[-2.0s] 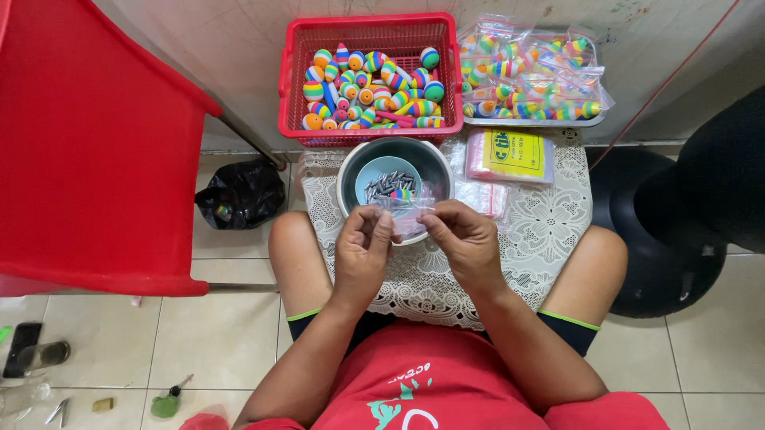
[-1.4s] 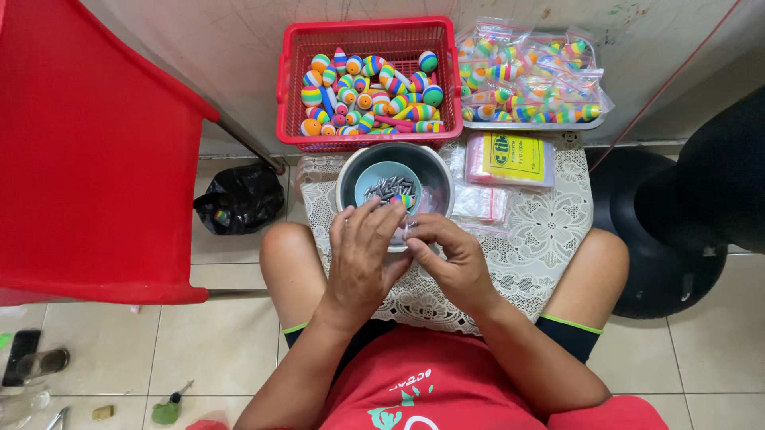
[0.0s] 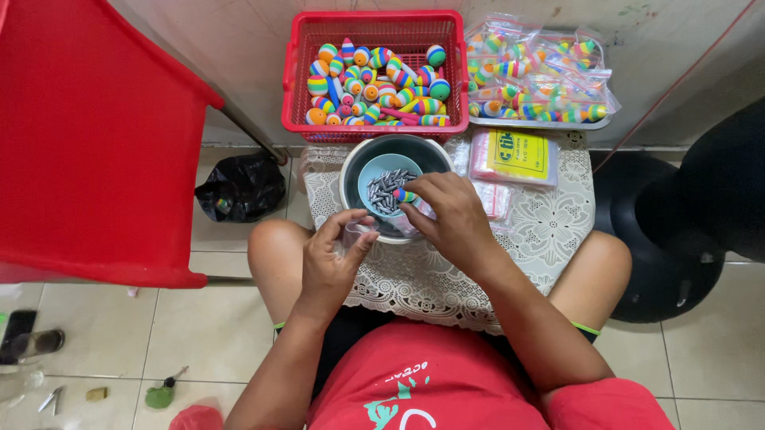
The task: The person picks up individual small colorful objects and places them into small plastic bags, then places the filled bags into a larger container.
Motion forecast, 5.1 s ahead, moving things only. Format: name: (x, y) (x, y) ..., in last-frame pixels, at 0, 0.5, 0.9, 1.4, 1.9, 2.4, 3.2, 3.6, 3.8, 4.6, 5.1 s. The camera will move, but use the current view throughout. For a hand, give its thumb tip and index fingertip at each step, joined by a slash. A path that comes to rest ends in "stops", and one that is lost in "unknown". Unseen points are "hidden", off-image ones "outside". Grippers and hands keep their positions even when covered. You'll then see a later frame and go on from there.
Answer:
small clear zip bag: (362, 231) (366, 216) (388, 204) (391, 206) (391, 214) (403, 226) (404, 221) (403, 224) (401, 225) (408, 226) (410, 225)
rainbow striped foam float: (404, 196) (395, 183) (401, 190) (379, 210) (375, 213) (390, 229) (396, 229) (389, 227) (386, 226) (392, 231) (394, 229)
left hand: (377, 235)/(366, 215) (386, 222)/(368, 194) (404, 210)/(386, 177) (407, 219)/(374, 164) (392, 216)/(383, 205) (393, 220)/(390, 217) (374, 210)/(388, 208) (408, 230)/(405, 221) (405, 227)/(402, 220) (404, 236)/(399, 223) (407, 237)/(402, 222)
right hand: (402, 202)/(402, 187) (392, 191)/(395, 172) (408, 195)/(414, 178) (400, 207)/(395, 216) (405, 216)/(397, 221) (421, 224)/(415, 231) (426, 218)/(418, 224) (427, 223)/(417, 231) (415, 232)/(409, 228) (436, 226)/(429, 238) (435, 230)/(428, 232)

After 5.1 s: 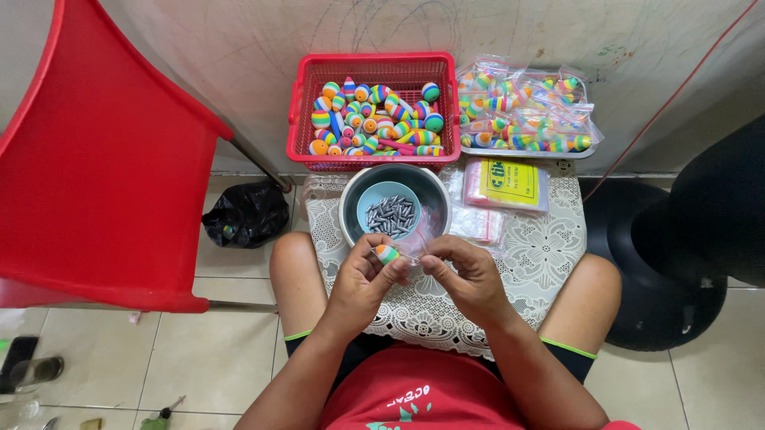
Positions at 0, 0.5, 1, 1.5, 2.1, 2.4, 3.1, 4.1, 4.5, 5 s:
small clear zip bag: (403, 251) (403, 259) (401, 262) (403, 274) (403, 268) (406, 266) (398, 266) (376, 278) (407, 310) (506, 245)
rainbow striped foam float: (387, 254) (389, 265) (390, 277) (395, 289) (395, 278) (383, 273) (379, 273) (363, 286) (395, 310) (495, 244)
left hand: (401, 262)/(396, 248) (412, 257)/(412, 250) (402, 250)/(400, 253) (407, 260)/(408, 256) (403, 255)/(405, 248) (410, 258)/(409, 253) (411, 261)/(409, 260) (363, 265)/(364, 268) (421, 307)/(419, 302) (392, 295)/(382, 270)
right hand: (427, 255)/(420, 257) (409, 268)/(404, 270) (416, 265)/(410, 266) (409, 275)/(415, 282) (417, 265)/(419, 267) (418, 262)/(418, 256) (410, 268)/(410, 266) (392, 284)/(404, 295) (410, 315)/(406, 317) (506, 251)/(500, 243)

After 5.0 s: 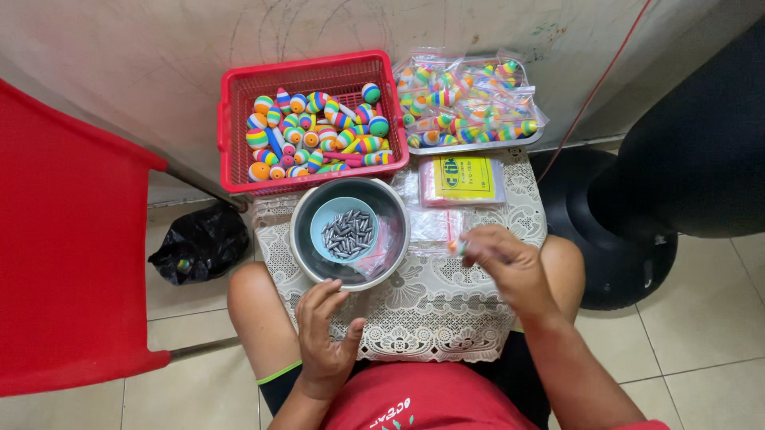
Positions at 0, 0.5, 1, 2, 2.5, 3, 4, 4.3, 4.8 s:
small clear zip bag: (469, 247) (518, 62) (477, 68) stops
rainbow striped foam float: (458, 247) (513, 62) (470, 75) hidden hidden hidden hidden hidden hidden
small clear zip bag: hidden hidden hidden hidden hidden hidden (374, 264) (369, 263) (345, 265)
left hand: (360, 321)/(345, 295) (347, 316)/(305, 282) (350, 318)/(307, 280) (351, 319)/(310, 279) (354, 320)/(304, 276) (346, 296)/(333, 287) (364, 270)/(329, 266) (364, 268)/(329, 267) (349, 285)/(342, 280)
right hand: (470, 254)/(462, 246) (527, 56)/(522, 54) (479, 70)/(477, 67) (477, 39)/(486, 41) (423, 158)/(429, 124) (376, 313)/(378, 275) (349, 295)/(371, 273) (350, 293)/(371, 271) (351, 293)/(364, 264)

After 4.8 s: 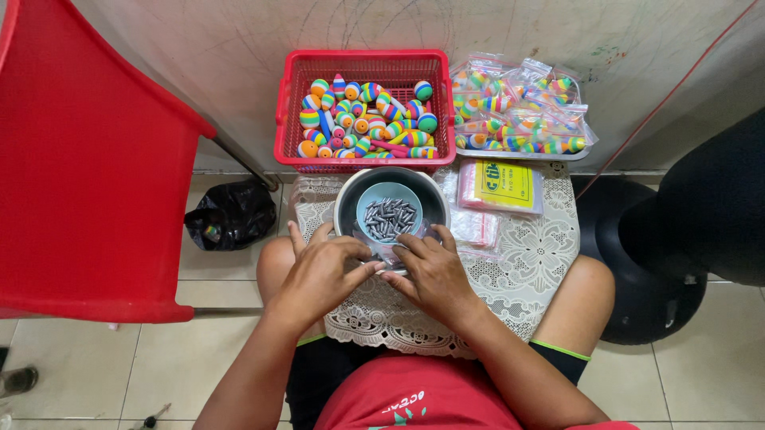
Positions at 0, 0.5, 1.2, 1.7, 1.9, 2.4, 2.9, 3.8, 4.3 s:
small clear zip bag: (378, 247) (375, 221) (395, 241) (395, 239) (410, 248) (405, 259) (396, 247) (336, 208) (346, 209)
left hand: (380, 266)/(372, 260) (357, 230)/(351, 220) (393, 234)/(392, 227) (370, 220)/(373, 223) (382, 233)/(386, 234) (395, 246)/(395, 240) (370, 238)/(372, 218) (319, 212)/(324, 211) (327, 212)/(333, 212)
right hand: (379, 275)/(394, 251) (382, 270)/(391, 246) (413, 228)/(409, 230) (417, 235)/(412, 231) (408, 244)/(410, 228) (409, 245)/(406, 246) (419, 242)/(414, 239) (447, 140)/(441, 132) (391, 111)/(392, 100)

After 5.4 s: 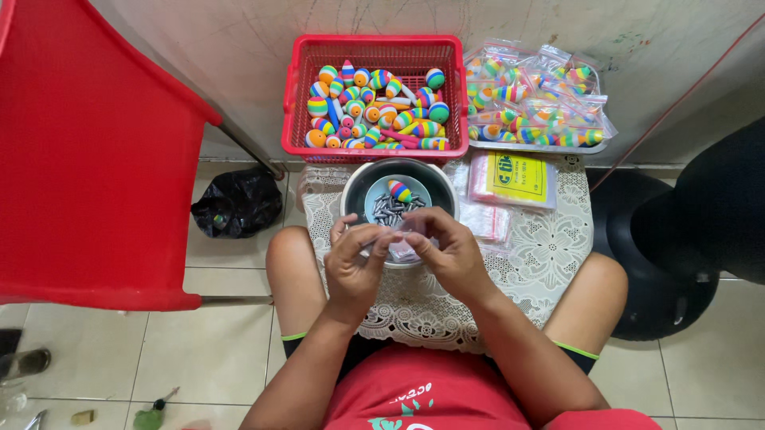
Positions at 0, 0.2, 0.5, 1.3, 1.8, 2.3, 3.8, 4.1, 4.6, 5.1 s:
small clear zip bag: (402, 236) (406, 243) (406, 240) (407, 244) (413, 246) (428, 255) (415, 249) (410, 256) (399, 259) (384, 245)
left hand: (389, 235)/(392, 232) (391, 242)/(393, 238) (387, 233)/(395, 229) (391, 237)/(393, 236) (391, 242)/(393, 238) (429, 265)/(425, 249) (428, 272)/(411, 225) (424, 265)/(419, 234) (415, 262)/(411, 236) (399, 247)/(388, 226)
right hand: (407, 235)/(405, 232) (423, 235)/(416, 237) (425, 230)/(419, 224) (427, 235)/(426, 231) (437, 236)/(431, 242) (455, 236)/(443, 271) (431, 254)/(424, 257) (428, 259)/(412, 265) (413, 265)/(402, 264) (433, 218)/(427, 209)

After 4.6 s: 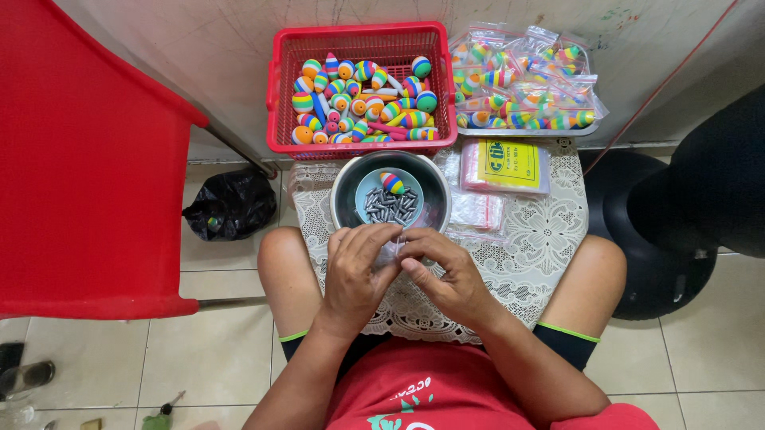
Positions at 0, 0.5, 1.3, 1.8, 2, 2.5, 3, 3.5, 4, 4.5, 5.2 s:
small clear zip bag: (390, 252) (374, 239) (364, 223) (383, 226) (390, 235) (390, 223) (384, 227) (390, 235) (398, 238) (396, 235) (407, 236)
rainbow striped foam float: (393, 183) (393, 183) (395, 175) (390, 211) (388, 221) (377, 226) (366, 228) (373, 234) (390, 242) (391, 242) (404, 252)
left hand: (406, 254)/(401, 228) (389, 240)/(378, 219) (386, 229)/(361, 198) (400, 226)/(381, 196) (408, 231)/(390, 200) (404, 245)/(366, 193) (390, 232)/(379, 213) (391, 236)/(389, 225) (396, 234)/(398, 228) (385, 230)/(388, 228) (408, 235)/(407, 235)
right hand: (404, 258)/(393, 257) (423, 209)/(417, 200) (392, 186)/(392, 155) (397, 217)/(405, 195) (384, 234)/(403, 209) (407, 226)/(397, 230) (398, 235)/(394, 236) (410, 235)/(407, 236) (412, 235)/(412, 241) (411, 239)/(409, 241) (411, 242)/(412, 237)

